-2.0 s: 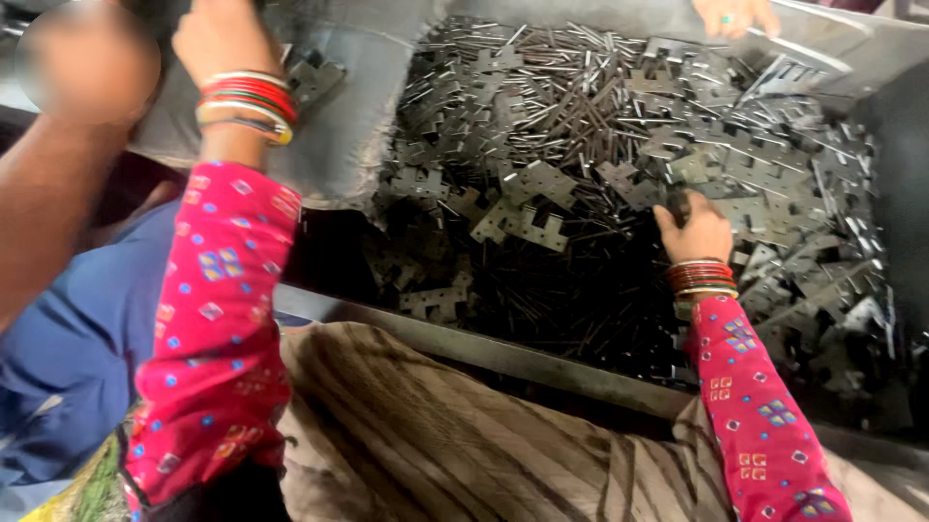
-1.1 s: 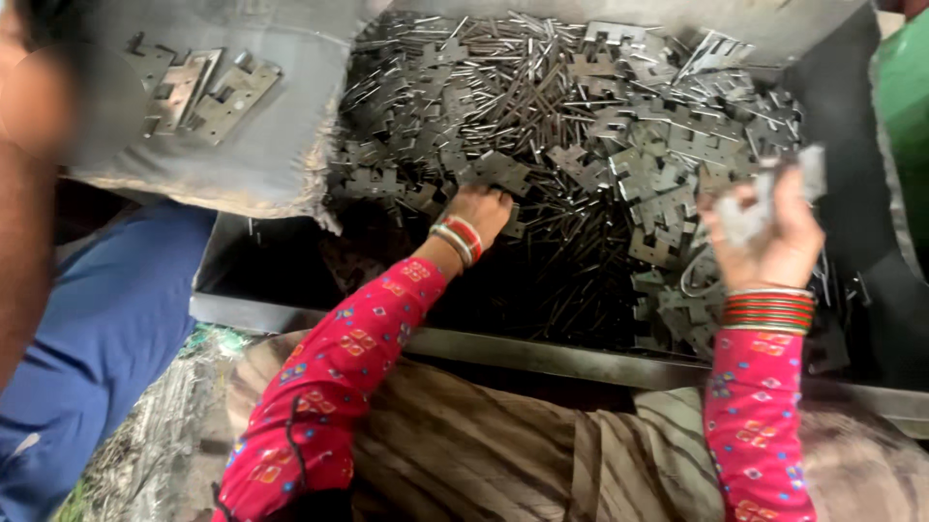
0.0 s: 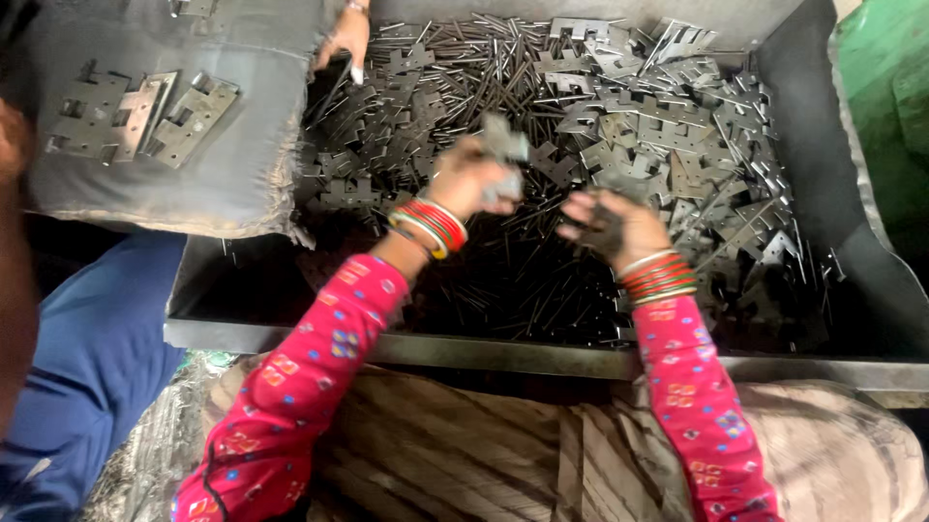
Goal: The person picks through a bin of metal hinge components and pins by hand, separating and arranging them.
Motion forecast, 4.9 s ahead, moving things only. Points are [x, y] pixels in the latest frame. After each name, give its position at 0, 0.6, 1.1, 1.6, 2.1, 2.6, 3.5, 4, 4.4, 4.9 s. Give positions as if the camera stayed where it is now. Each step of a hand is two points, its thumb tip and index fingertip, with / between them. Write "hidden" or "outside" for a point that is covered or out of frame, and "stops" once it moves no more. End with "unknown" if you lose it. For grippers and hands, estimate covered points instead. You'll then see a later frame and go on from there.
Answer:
steel hinge leaf: [607, 226] [507, 155] hidden hidden hidden hidden hidden hidden hidden hidden
steel hinge leaf: [502, 155] [496, 165] [302, 122] [53, 67] stops
steel hinge leaf: hidden hidden [646, 192] [681, 191] [735, 191] [548, 213] [514, 170] hidden hidden hidden
steel hinge leaf: hidden hidden hidden hidden [424, 165] [429, 161] [504, 173] [308, 110] [135, 54] [135, 54]
steel hinge leaf: hidden hidden hidden hidden hidden hidden hidden [622, 162] [637, 165] [655, 194]
left hand: [499, 168]/[502, 149] [491, 171]/[487, 152] [134, 43]/[138, 51] outside/[233, 5] [433, 198]/[435, 201] [441, 202]/[432, 199] [495, 184]/[495, 165] [133, 34]/[139, 43] [367, 33]/[353, 37] [462, 204]/[462, 211]
right hand: [605, 189]/[592, 191] [615, 214]/[639, 195] [625, 202]/[646, 175] [670, 188]/[673, 172] [749, 155]/[727, 155] [548, 230]/[559, 221] [563, 184]/[583, 178] [603, 181]/[637, 161] [604, 186]/[641, 167] [642, 170]/[635, 175]

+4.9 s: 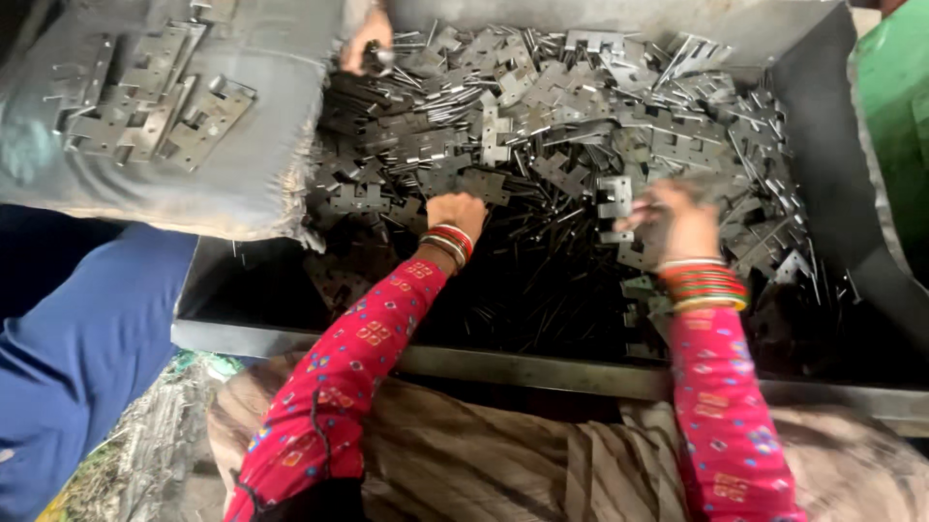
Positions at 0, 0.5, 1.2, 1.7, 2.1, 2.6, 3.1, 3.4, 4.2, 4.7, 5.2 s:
steel hinge leaf: [671, 210] [568, 207] [595, 238] [566, 197] hidden hidden hidden hidden hidden hidden hidden
steel hinge leaf: [453, 181] [456, 180] [556, 193] [554, 200] [487, 156] [359, 112] [235, 70] hidden hidden hidden hidden
steel hinge leaf: hidden hidden hidden hidden [634, 202] [639, 199] [723, 219] [614, 215] [697, 227] [574, 210] hidden
steel hinge leaf: hidden hidden hidden hidden hidden hidden hidden [473, 181] [473, 126] [561, 201] [365, 68]
left hand: [474, 213]/[473, 220] [468, 201]/[467, 207] [559, 206]/[556, 168] [535, 212]/[534, 184] [496, 188]/[506, 152] [246, 78]/[228, 39] [469, 197]/[472, 190] [485, 207]/[493, 186] [459, 113]/[470, 106] [548, 223]/[547, 206] [345, 118]/[343, 100]
right hand: [659, 186]/[650, 190] [564, 230]/[570, 225] [616, 203]/[590, 212] [597, 211]/[637, 205] [625, 211]/[643, 204] [625, 216]/[642, 211] [765, 189]/[732, 189] [610, 210]/[627, 212] [734, 193]/[716, 199] [578, 212]/[581, 225] [625, 240]/[652, 233]

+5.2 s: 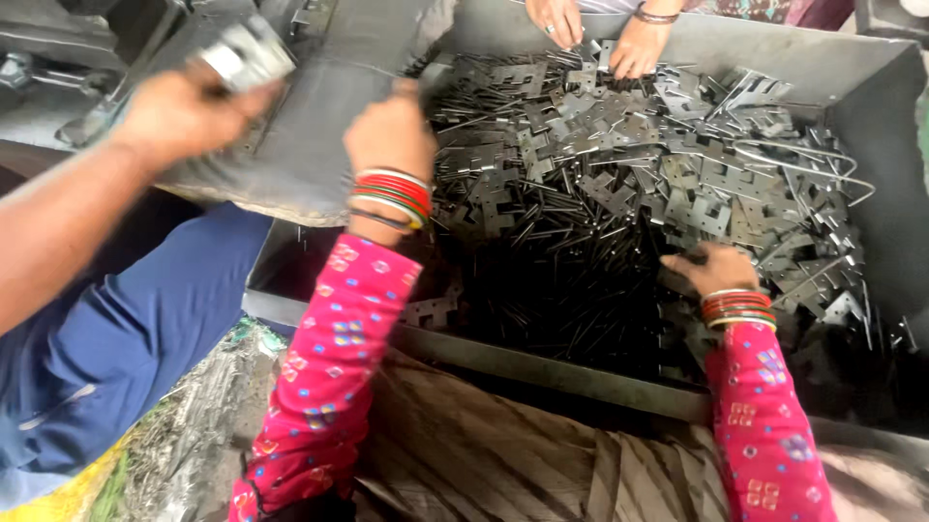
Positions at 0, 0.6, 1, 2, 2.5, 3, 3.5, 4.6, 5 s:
steel hinge leaf: [430, 75] [303, 120] hidden hidden hidden hidden hidden hidden hidden
steel hinge leaf: hidden [700, 237] [808, 223] [688, 246] [595, 290] [652, 280] [628, 252] hidden hidden
steel hinge leaf: hidden hidden hidden [484, 192] [484, 190] [497, 165] [618, 242] [284, 112] hidden
steel hinge leaf: hidden hidden hidden hidden hidden hidden hidden [672, 258] [702, 265]
left hand: [406, 120]/[406, 103] [504, 174]/[496, 178] [490, 220]/[482, 225] [498, 223]/[476, 223] [496, 217]/[473, 220] [492, 163]/[479, 150] [600, 245]/[600, 235] [498, 181]/[484, 175] [475, 225]/[475, 229]
right hand: [665, 263]/[694, 258] [720, 214]/[711, 226] [817, 232]/[802, 211] [683, 218]/[665, 229] [586, 304]/[583, 297] [640, 256]/[632, 253] [678, 240]/[650, 249] [648, 269]/[662, 250] [695, 247]/[679, 243]

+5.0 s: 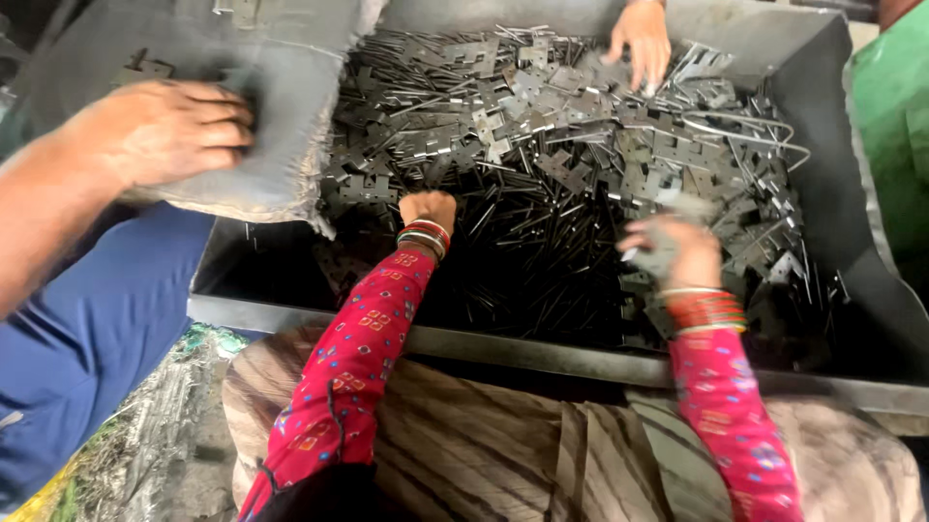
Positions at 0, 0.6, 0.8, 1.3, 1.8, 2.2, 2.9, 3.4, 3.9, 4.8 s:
steel hinge leaf: [668, 232] [495, 226] [620, 189] hidden hidden hidden hidden hidden hidden hidden
steel hinge leaf: hidden [483, 141] [480, 117] [575, 231] [337, 35] [313, 58] [267, 103] [267, 103] [267, 103] hidden
steel hinge leaf: hidden hidden hidden hidden hidden [644, 274] [769, 235] [610, 231] [687, 265] hidden
steel hinge leaf: hidden hidden hidden hidden hidden hidden [427, 165] [489, 178] [528, 149] hidden
left hand: [443, 208]/[443, 212] [474, 154]/[468, 150] [457, 92]/[495, 115] [569, 250]/[562, 242] [294, 86]/[276, 61] [316, 72]/[279, 40] [433, 205]/[432, 199] [478, 175]/[477, 166] [519, 141]/[526, 146] [203, 82]/[204, 81]
right hand: [660, 215]/[645, 212] [515, 236]/[506, 229] [589, 188]/[593, 192] [598, 204]/[548, 220] [638, 265]/[655, 256] [638, 294]/[639, 264] [825, 200]/[786, 213] [622, 242]/[619, 222] [701, 211]/[693, 219] [505, 329]/[519, 301]

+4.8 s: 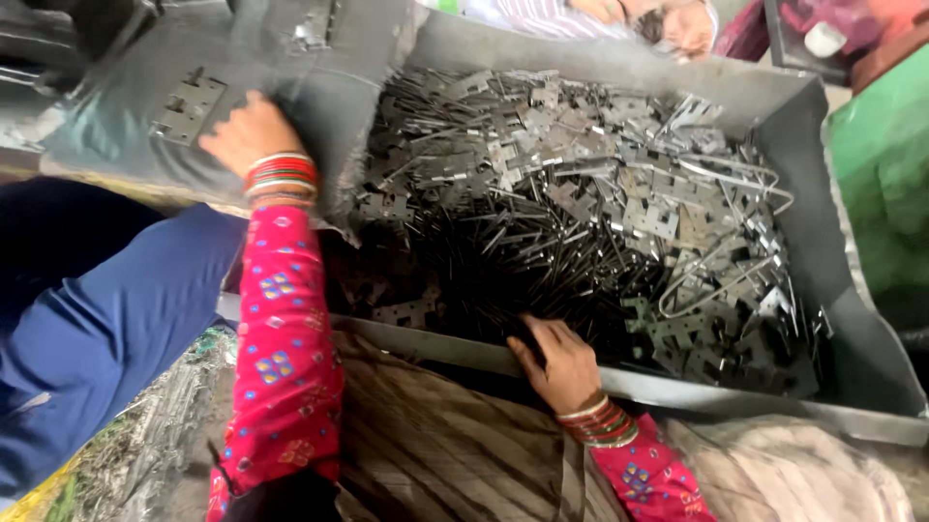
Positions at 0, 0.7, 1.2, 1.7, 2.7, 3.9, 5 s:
left hand: [254, 99]/[254, 98] [298, 30]/[302, 30] outside [216, 90]/[233, 90] outside [119, 26]/[118, 7] [547, 195]/[534, 153]
right hand: [512, 340]/[526, 314] [517, 354]/[523, 343] [519, 350]/[527, 341] [621, 288]/[578, 280] [653, 89]/[543, 140] [511, 330]/[501, 312] [504, 367]/[519, 368]

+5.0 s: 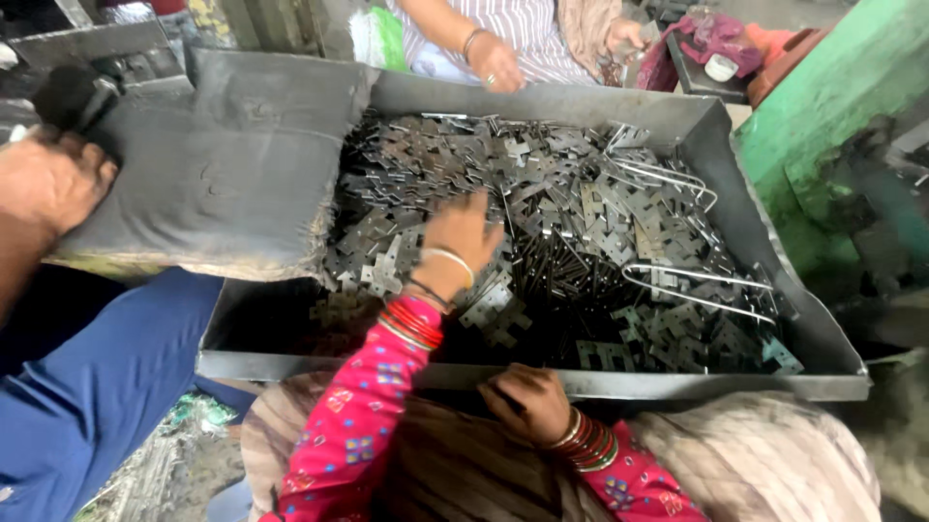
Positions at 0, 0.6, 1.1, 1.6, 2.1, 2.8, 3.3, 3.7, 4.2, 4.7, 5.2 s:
steel hinge leaf: hidden hidden [505, 240] [517, 273] [506, 297] [522, 268] [521, 259] [511, 218] [396, 206] [271, 191] [271, 191]
steel hinge leaf: hidden hidden hidden [616, 284] [518, 295] [533, 276] [528, 267] [515, 226] [401, 211] [276, 193] [276, 193]
steel hinge pin: hidden hidden hidden hidden [624, 239] hidden hidden hidden hidden [286, 190] [286, 190]
steel hinge leaf: hidden hidden hidden hidden hidden hidden hidden hidden [637, 319] [639, 295] [632, 254]
left hand: [497, 229]/[481, 194] [478, 274]/[478, 257] [495, 254]/[485, 247] [518, 268]/[508, 254] [513, 294]/[511, 280] [526, 260]/[523, 253] [526, 253]/[517, 250] [477, 234]/[487, 216] [278, 180]/[265, 156] [505, 294]/[508, 281] [511, 284]/[506, 270]
right hand: [483, 389]/[497, 388] [605, 306]/[609, 284] [594, 366]/[589, 328] [610, 285]/[612, 272] [661, 234]/[642, 238] [584, 307]/[596, 306] [605, 267]/[588, 270] [573, 283]/[577, 277] [657, 326]/[661, 316] [663, 287]/[672, 274] [625, 257]/[615, 245]

